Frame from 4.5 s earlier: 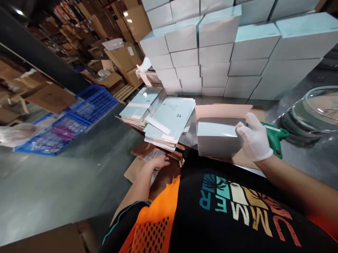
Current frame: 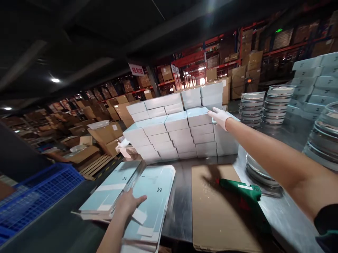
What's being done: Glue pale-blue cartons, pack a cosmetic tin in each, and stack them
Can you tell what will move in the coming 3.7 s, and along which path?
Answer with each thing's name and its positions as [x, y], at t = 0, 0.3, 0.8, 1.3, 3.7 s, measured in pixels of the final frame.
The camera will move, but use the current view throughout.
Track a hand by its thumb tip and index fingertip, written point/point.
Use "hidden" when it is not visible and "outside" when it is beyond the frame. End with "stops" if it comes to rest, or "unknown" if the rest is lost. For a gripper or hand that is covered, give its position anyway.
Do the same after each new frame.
pale-blue carton: [151, 197] [167, 181] [225, 194] [234, 208] [227, 223]
left hand: [143, 193]/[135, 189] [152, 177]/[151, 178] [213, 196]/[187, 170] [211, 208]/[183, 167] [204, 192]/[194, 178]
right hand: [208, 108]/[208, 109] [211, 158]/[212, 147] [266, 215]/[220, 172] [239, 186]/[235, 153] [245, 177]/[242, 182]

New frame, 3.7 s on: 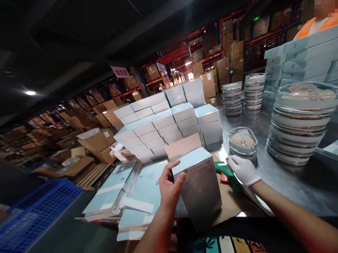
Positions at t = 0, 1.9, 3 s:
green hot glue gun: [226, 171] [234, 184] [234, 184]
pale-blue carton: [196, 184] [240, 138] [214, 192]
oval clear-topped cosmetic tin: [242, 141] [273, 146] [213, 187]
left hand: [185, 170]/[179, 162] [228, 154]/[232, 153] [209, 211]/[202, 192]
right hand: [223, 156]/[223, 161] [268, 142]/[266, 146] [245, 195]/[231, 163]

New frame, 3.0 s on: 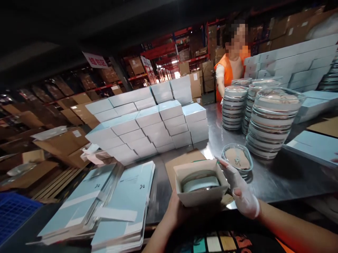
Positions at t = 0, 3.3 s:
pale-blue carton: [201, 190] [184, 182]
left hand: [196, 209]/[189, 191] [173, 181]/[170, 172]

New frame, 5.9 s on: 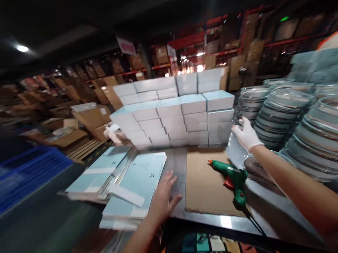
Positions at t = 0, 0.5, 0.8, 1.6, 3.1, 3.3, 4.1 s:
green hot glue gun: [231, 174] [231, 174] [231, 174] [231, 174] hidden [214, 184] [228, 178]
pale-blue carton: [138, 184] [139, 178] [173, 173] [207, 180] [187, 185] [197, 192] [202, 195]
left hand: [178, 191]/[175, 176] [135, 170]/[123, 166] [159, 160]/[159, 157] [201, 199]/[186, 166] [177, 175]/[169, 163] [189, 178]/[178, 165] [179, 172]/[174, 162]
right hand: [230, 133]/[237, 123] [238, 168]/[236, 169] [215, 169]/[206, 157] [223, 162]/[209, 159] unknown

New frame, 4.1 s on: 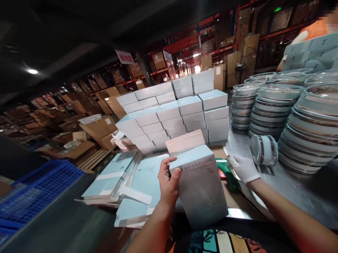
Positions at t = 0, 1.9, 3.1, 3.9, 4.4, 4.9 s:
green hot glue gun: [226, 170] [232, 173] [232, 173] hidden hidden [230, 167]
oval clear-topped cosmetic tin: [264, 150] [264, 139] hidden hidden hidden hidden
right hand: [223, 150]/[224, 160] [275, 144]/[276, 133] [213, 166]/[210, 157] unknown

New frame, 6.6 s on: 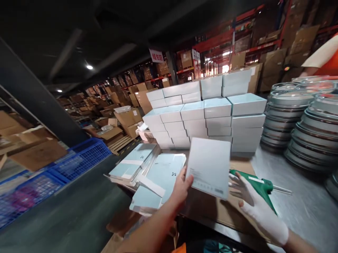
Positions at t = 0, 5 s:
pale-blue carton: [209, 167] [154, 113]
pale-blue carton: [161, 179] [233, 200]
left hand: [192, 174]/[192, 166] [226, 180]/[216, 167]

